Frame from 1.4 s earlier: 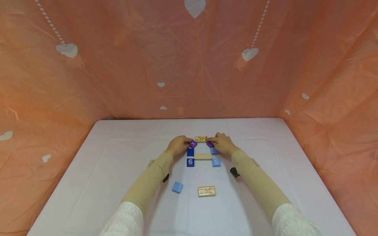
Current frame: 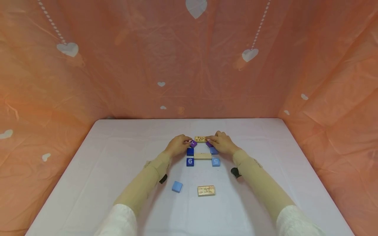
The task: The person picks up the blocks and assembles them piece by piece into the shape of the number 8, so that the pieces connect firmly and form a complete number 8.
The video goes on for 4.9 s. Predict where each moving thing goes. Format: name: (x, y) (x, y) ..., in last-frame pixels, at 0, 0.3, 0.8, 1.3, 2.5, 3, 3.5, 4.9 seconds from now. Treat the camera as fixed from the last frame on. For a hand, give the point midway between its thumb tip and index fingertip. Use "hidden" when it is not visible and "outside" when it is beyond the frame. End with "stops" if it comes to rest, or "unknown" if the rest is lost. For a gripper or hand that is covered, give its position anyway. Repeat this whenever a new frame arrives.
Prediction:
orange square block: hidden hidden hidden hidden (239, 159) (239, 159) (234, 165) (216, 172)
left hand: (189, 142) (190, 145) (188, 152) (186, 159) stops
right hand: (205, 140) (205, 141) (208, 148) (216, 153) (240, 157) (240, 160) (235, 166) (215, 174)

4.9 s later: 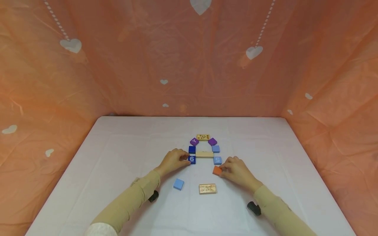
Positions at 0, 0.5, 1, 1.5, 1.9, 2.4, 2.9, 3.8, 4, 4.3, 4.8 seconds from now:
plain light blue square block: (178, 184) (178, 184) (178, 184) (178, 184) (179, 184) (179, 184) (183, 181) (193, 170) stops
left hand: (188, 160) (187, 161) (183, 166) (179, 178) (178, 184) (176, 184) (180, 182) (190, 173) (190, 172) stops

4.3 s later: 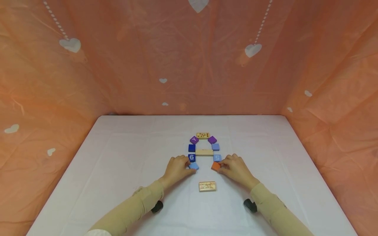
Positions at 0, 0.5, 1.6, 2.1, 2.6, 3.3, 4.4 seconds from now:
printed wooden rectangular tile: (207, 186) (207, 186) (207, 186) (207, 186) (207, 186) (207, 186) (206, 175)
right hand: (216, 168) (216, 168) (216, 168) (216, 168) (216, 168) (207, 186) (206, 176)

